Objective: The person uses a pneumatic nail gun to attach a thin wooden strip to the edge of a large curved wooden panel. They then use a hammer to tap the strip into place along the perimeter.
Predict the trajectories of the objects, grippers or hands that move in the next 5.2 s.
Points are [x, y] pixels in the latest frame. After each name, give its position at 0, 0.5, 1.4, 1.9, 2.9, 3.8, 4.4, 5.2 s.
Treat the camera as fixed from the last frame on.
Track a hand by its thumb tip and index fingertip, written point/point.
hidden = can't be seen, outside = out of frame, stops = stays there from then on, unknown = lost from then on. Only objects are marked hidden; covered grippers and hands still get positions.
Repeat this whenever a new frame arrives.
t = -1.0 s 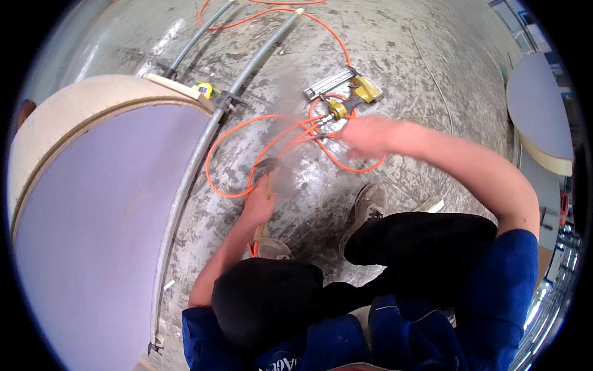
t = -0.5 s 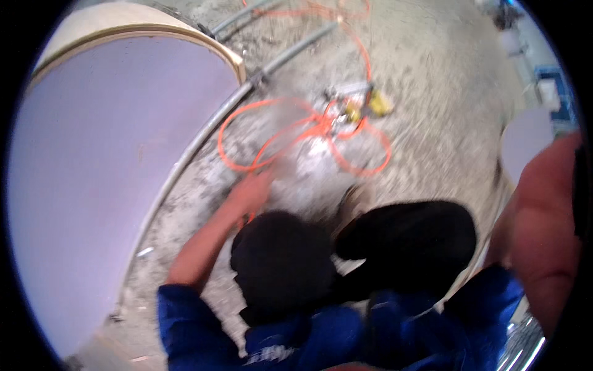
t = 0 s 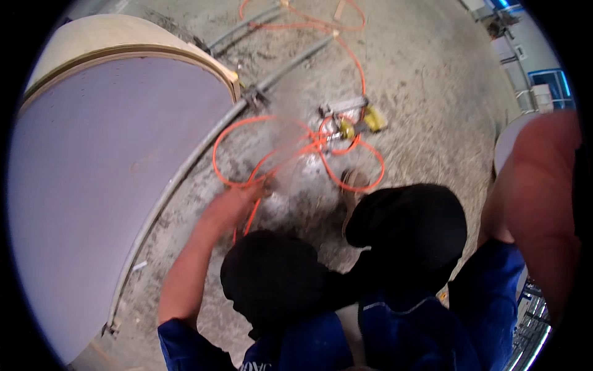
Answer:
claw hammer with wooden handle: [248, 197] [218, 33] [208, 55] [236, 37] [152, 22] hidden [114, 33] hidden
left hand: [250, 204]/[263, 185] [202, 49]/[235, 24] [202, 57]/[216, 54] [230, 43]/[252, 34] [153, 31]/[174, 25] outside [104, 27]/outside unknown

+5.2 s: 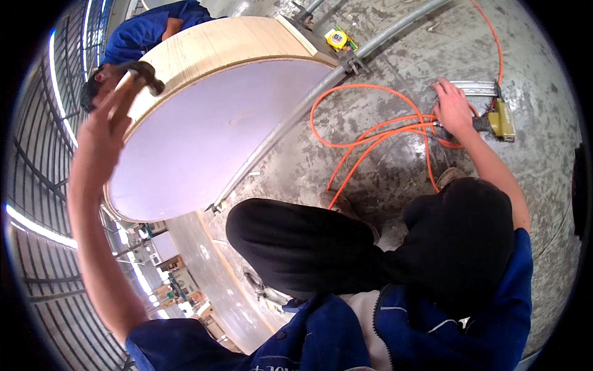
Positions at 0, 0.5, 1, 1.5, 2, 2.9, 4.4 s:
claw hammer with wooden handle: [120, 107] [87, 129] [40, 164] [99, 166] [62, 171] [149, 91] hidden
left hand: [125, 111]/[124, 83] [90, 119]/[82, 101] [46, 161]/[32, 140] [105, 164]/[93, 138] [63, 169]/[54, 151] [152, 90]/[161, 51] [279, 26]/[304, 1]
right hand: [442, 103]/[437, 86] [450, 103]/[443, 85] [430, 102]/[424, 85] [439, 101]/[433, 84] [436, 102]/[430, 84] stops

